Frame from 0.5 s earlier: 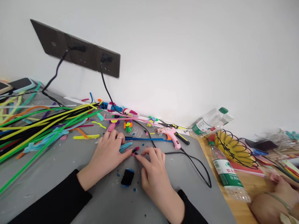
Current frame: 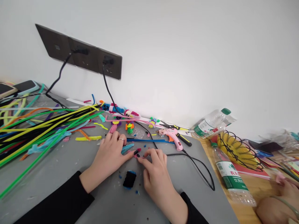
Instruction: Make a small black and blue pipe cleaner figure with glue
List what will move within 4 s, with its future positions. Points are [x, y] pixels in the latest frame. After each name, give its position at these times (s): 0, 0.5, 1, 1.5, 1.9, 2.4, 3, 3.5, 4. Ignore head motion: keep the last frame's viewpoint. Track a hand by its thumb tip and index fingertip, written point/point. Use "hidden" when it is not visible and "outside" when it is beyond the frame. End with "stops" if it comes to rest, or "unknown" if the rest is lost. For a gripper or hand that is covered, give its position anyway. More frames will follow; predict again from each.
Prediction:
short folded pink pipe cleaner: [137, 156] [136, 156] [136, 156] [137, 156] [136, 156] [137, 156] [137, 157] [135, 155] [143, 140]
left hand: [130, 148]/[124, 148] [129, 147]/[123, 147] [130, 147]/[123, 147] [129, 147]/[123, 146] [128, 147]/[123, 147] [127, 147]/[123, 146] [127, 147]/[123, 146] [128, 142]/[128, 142] [138, 140]/[142, 142]
right hand: [149, 167]/[136, 160] [149, 168]/[137, 159] [149, 165]/[139, 162] [153, 162]/[142, 163] [152, 163]/[142, 164] [154, 163]/[143, 162] [153, 163]/[143, 164] [147, 158]/[143, 161] [149, 140]/[147, 141]

